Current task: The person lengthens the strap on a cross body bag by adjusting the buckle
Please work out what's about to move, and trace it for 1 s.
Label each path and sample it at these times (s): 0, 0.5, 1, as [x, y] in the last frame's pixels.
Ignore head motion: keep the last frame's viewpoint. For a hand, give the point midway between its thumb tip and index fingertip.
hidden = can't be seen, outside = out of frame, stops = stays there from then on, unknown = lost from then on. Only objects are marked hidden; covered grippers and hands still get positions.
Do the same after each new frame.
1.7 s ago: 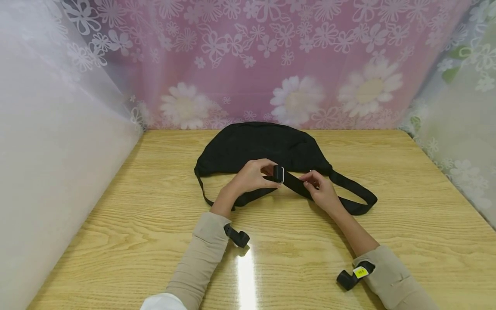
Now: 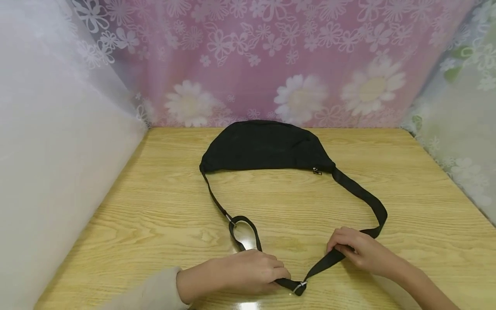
black cross body bag strap with buckle: [300, 288] [299, 289] [294, 261]
left hand: [288, 281] [243, 220] [222, 214]
right hand: [336, 249] [351, 244] [365, 249]

